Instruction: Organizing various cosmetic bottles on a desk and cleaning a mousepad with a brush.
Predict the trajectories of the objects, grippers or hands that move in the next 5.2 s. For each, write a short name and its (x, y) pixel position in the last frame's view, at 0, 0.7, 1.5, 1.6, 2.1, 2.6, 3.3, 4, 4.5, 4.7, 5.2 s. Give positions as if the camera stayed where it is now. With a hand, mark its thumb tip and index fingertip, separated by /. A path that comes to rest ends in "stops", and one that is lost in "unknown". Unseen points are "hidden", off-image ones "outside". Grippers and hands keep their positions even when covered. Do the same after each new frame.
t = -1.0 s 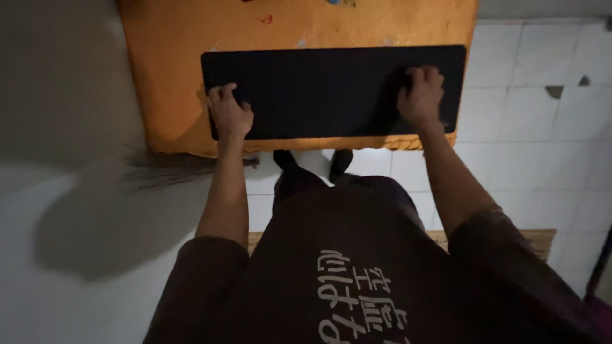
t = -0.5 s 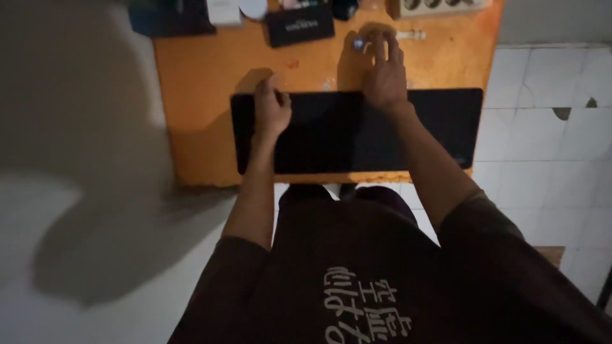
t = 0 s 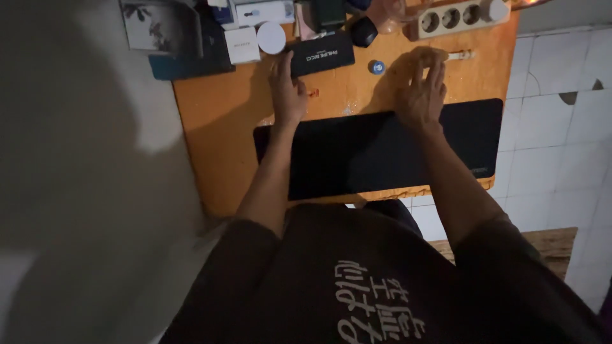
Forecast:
dark round cosmetic jar: (363, 32) (363, 32) (372, 31) (364, 28) (356, 21) (356, 21) (356, 21) (356, 21) (356, 21) (356, 21) hidden
small blue-capped bottle: (377, 67) (381, 56) (383, 51) (383, 50) (385, 46) (385, 46) (385, 46) (385, 46) (385, 46) (385, 46) hidden
left hand: (300, 81)/(289, 51) (305, 78)/(306, 50) (304, 75)/(307, 51) (299, 82)/(306, 53) (309, 75)/(307, 55) (306, 85)/(297, 59) (315, 106)/(315, 89) (269, 146)/(255, 129) (398, 173)/(405, 156) (469, 191)/(481, 175) (606, 242)/outside
right hand: (396, 88)/(417, 53) (375, 73)/(372, 51) (363, 54)/(364, 25) (365, 53)/(359, 27) (363, 63)/(360, 39) (386, 67)/(401, 45) (389, 91)/(398, 69) (379, 149)/(394, 122) (461, 185)/(472, 173) (526, 219)/(536, 211) outside

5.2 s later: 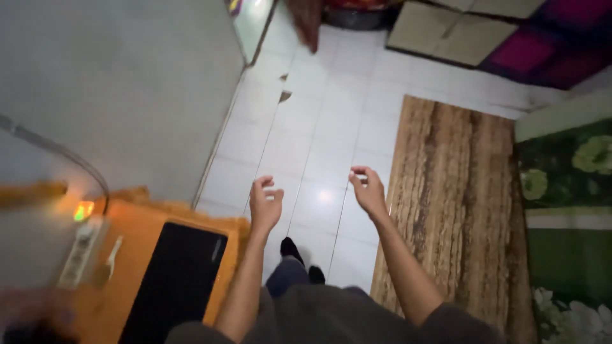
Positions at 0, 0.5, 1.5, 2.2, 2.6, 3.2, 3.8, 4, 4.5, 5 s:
left hand: (279, 190)/(269, 177) (297, 94)/(290, 84) outside outside outside outside outside outside outside outside
right hand: (351, 174)/(354, 168) (369, 85)/(372, 83) outside outside outside outside outside outside outside outside

